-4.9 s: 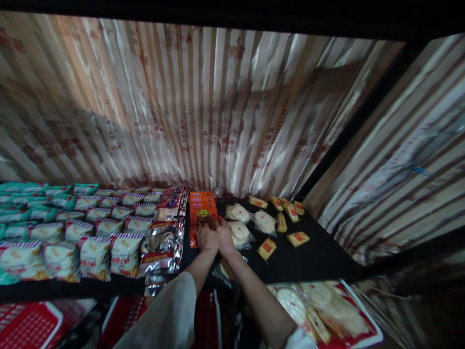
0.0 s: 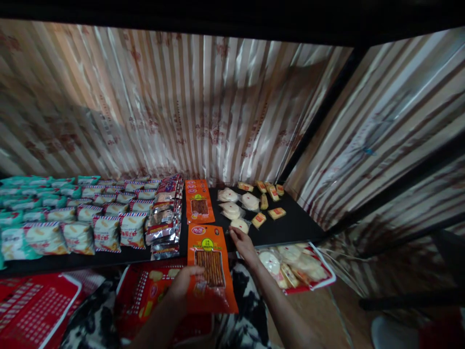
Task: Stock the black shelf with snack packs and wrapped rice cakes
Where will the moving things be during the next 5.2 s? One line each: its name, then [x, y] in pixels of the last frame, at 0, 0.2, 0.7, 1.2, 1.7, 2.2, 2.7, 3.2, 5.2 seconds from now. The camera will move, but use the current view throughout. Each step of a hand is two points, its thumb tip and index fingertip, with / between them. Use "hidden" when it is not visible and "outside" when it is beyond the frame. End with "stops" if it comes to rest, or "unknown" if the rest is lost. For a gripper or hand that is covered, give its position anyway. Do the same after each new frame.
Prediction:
orange snack stick pack: [209, 269] [209, 253] [209, 227] [202, 214] stops
left hand: [205, 269]/[214, 271] [206, 256]/[214, 256] [205, 232]/[202, 225] [202, 216]/[201, 212] [200, 215]/[199, 213] [202, 220]/[198, 212] [205, 222]/[200, 211] [203, 224]/[200, 213] unknown
right hand: [229, 230]/[228, 228] [230, 230]/[225, 230] [218, 221]/[215, 217] [213, 209]/[212, 202] [210, 207]/[208, 205] [210, 208]/[209, 206] [202, 204]/[199, 198] [193, 206]/[196, 197] [172, 279]/[173, 276]

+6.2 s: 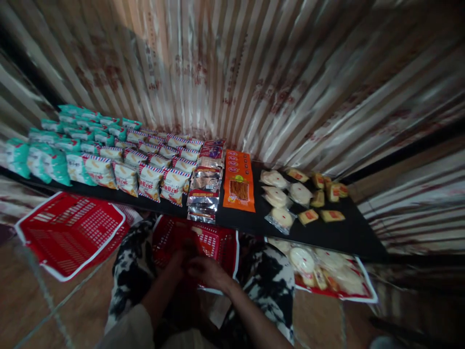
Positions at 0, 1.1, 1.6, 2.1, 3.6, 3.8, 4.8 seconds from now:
orange snack stick pack: [192, 262] [245, 263] [248, 212] [242, 200] stops
left hand: [195, 242]/[198, 243] [238, 268]/[237, 257] [241, 221]/[241, 208] unknown
right hand: [191, 271]/[185, 269] [264, 265]/[257, 247] [261, 213]/[258, 202] [254, 198]/[252, 190] [240, 191]/[241, 182] [240, 191]/[242, 182] [205, 253]/[199, 255]

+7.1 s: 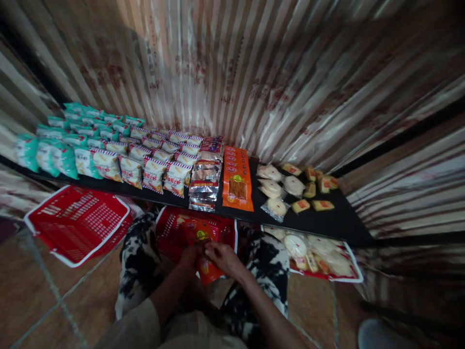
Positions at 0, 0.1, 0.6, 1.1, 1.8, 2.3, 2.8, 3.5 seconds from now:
orange snack stick pack: [205, 252] [209, 255] [227, 265] [242, 225] [239, 200] stops
right hand: [208, 251]/[203, 250] [217, 251]/[212, 248] [240, 259]/[236, 243] [256, 224]/[258, 211] [252, 198]/[252, 190] stops

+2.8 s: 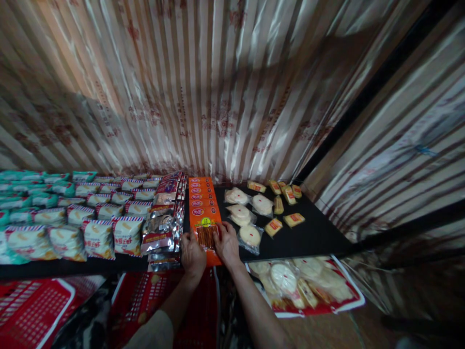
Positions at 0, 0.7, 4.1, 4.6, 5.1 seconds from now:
orange snack stick pack: hidden hidden hidden [163, 320] outside
left hand: [197, 245]/[192, 229] [201, 247]/[202, 232] unknown

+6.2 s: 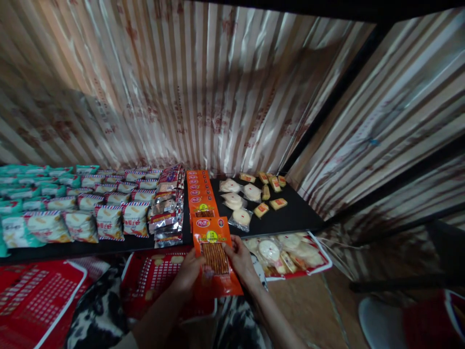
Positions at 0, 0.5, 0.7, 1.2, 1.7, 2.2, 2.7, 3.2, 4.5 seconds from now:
orange snack stick pack: [215, 257] [209, 231] stops
left hand: [211, 258]/[211, 247] [204, 234]/[192, 218] [205, 233]/[193, 217] [198, 232]/[192, 219] [200, 235]/[194, 223] [203, 239]/[199, 232] [211, 219]/[211, 211] [211, 219]/[209, 209] [216, 220]/[210, 210]
right hand: [223, 242]/[224, 239] [217, 219]/[219, 212] [217, 218]/[219, 210] [216, 219]/[219, 212] [216, 218]/[218, 212] [216, 218]/[218, 212] [216, 218]/[218, 212] [218, 218]/[218, 212] [214, 198]/[212, 194]

